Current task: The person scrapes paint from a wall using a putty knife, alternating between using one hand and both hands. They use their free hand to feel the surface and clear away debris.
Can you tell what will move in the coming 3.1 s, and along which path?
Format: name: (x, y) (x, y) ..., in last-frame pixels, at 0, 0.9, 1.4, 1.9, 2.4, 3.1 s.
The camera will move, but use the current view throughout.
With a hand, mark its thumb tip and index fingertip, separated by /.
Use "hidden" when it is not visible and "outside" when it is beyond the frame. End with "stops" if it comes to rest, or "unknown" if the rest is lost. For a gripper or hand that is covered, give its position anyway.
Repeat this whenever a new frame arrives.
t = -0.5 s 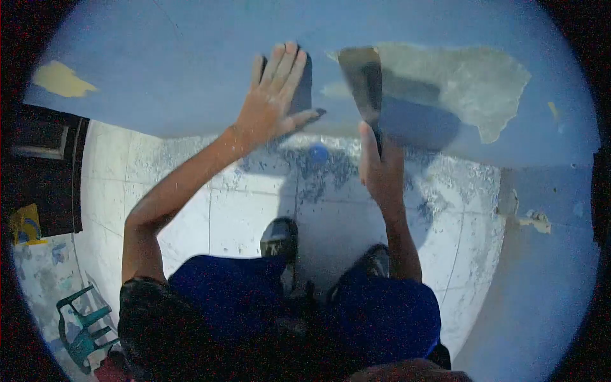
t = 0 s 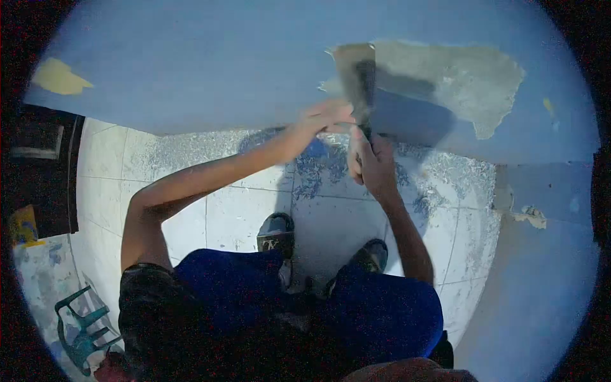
metal putty knife with dark handle: (361, 97) (366, 104) (361, 102) (330, 117) (359, 99) (365, 106)
left hand: (342, 113)/(347, 113) (361, 65)/(377, 108) (353, 64)/(369, 103) (322, 69)/(347, 101) (346, 56)/(375, 73) (361, 59)/(378, 102)
right hand: (358, 132)/(353, 154) (362, 141)/(359, 163) (356, 134)/(356, 161) (338, 142)/(343, 165) (364, 132)/(361, 159) (362, 136)/(357, 166)

